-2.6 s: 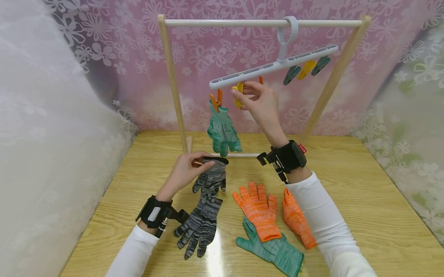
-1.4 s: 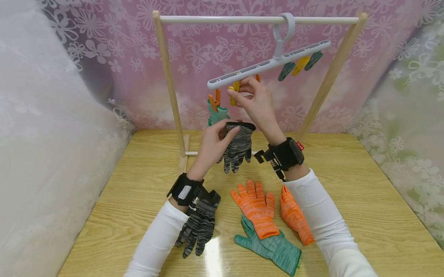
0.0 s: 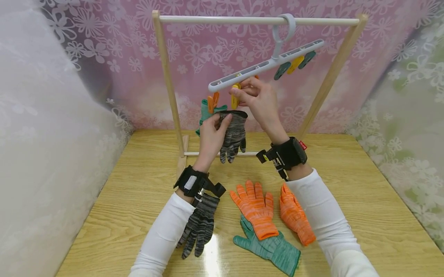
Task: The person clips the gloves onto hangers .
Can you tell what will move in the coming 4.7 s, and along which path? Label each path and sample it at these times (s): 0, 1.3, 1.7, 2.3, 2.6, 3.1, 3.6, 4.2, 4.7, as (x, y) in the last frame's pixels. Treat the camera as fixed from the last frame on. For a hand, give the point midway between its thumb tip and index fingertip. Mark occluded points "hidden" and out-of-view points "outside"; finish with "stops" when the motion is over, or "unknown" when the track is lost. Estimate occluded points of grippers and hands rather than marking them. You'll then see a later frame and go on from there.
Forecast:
gray striped knit glove: (233, 134) (237, 127) (237, 123) (235, 123) (231, 122) stops
left hand: (230, 123) (230, 110) (230, 107) (225, 103) (222, 106) (218, 111) (216, 113) (215, 126) (212, 150)
right hand: (237, 90) (235, 87) (234, 89) (243, 86) (263, 81) (265, 81) (256, 81) (253, 81) (252, 81)

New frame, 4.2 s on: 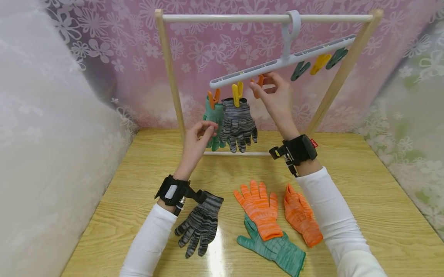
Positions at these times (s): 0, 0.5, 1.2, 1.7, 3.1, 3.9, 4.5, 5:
gray striped knit glove: (202, 222) (202, 222) (202, 222) (202, 223) (221, 186) (241, 139) (242, 132) (238, 129)
gray plastic hanger with colored clips: (284, 62) (283, 62) (282, 62) (282, 63) (271, 63) stops
left hand: (218, 126) (216, 150) (213, 183) (211, 196) (225, 167) (246, 121) (245, 113) (238, 109)
right hand: (257, 80) (257, 79) (254, 78) (253, 78) (244, 80) (240, 82) (242, 83) (244, 81)

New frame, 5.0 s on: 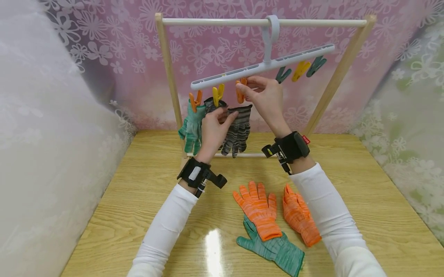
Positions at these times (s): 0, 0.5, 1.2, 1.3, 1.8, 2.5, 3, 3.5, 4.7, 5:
gray striped knit glove: (238, 130) (239, 129) (238, 127) (239, 127) (237, 127) (240, 124) (240, 123) (240, 121) (244, 121) (246, 121)
left hand: (237, 111) (237, 108) (234, 106) (234, 106) (235, 106) (236, 103) (235, 102) (234, 100) (237, 101) (238, 102)

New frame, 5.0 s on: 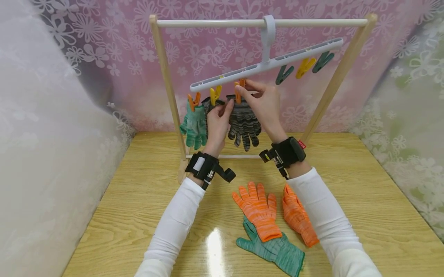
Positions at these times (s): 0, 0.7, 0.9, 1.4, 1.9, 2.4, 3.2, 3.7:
gray striped knit glove: (243, 122) (240, 120) (239, 121) (243, 117) (247, 119) (250, 124) (247, 108) (247, 108)
left hand: (235, 102) (231, 107) (228, 109) (219, 115) (229, 120) (256, 104) (287, 71) (287, 73)
right hand: (242, 84) (244, 100) (245, 105) (251, 116) (253, 129) (261, 136) (276, 140) (280, 139)

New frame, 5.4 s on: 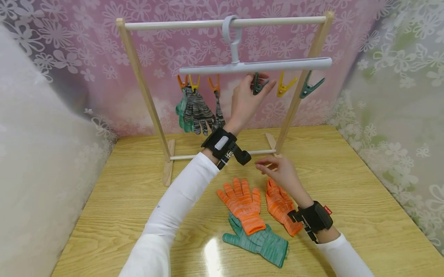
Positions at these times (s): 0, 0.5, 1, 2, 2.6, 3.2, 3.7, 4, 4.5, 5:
orange knit glove: (242, 206) (242, 206) (241, 209) (235, 192) (239, 184) (245, 168) (244, 154) (243, 147) (243, 138) (246, 130)
left hand: (274, 81) (264, 82) (260, 86) (256, 88) stops
right hand: (258, 165) (254, 206) (254, 226) (249, 202) (251, 181) (254, 156) (253, 140) (253, 132) (253, 117) (255, 110)

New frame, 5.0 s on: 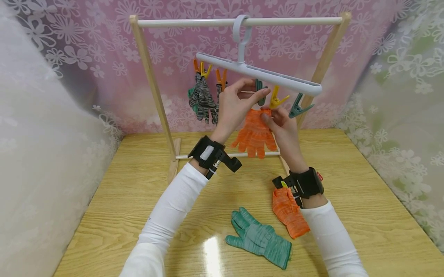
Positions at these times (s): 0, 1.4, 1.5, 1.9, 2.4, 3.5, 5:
right hand: (265, 111) (266, 105) (266, 105) (267, 103) (265, 102) stops

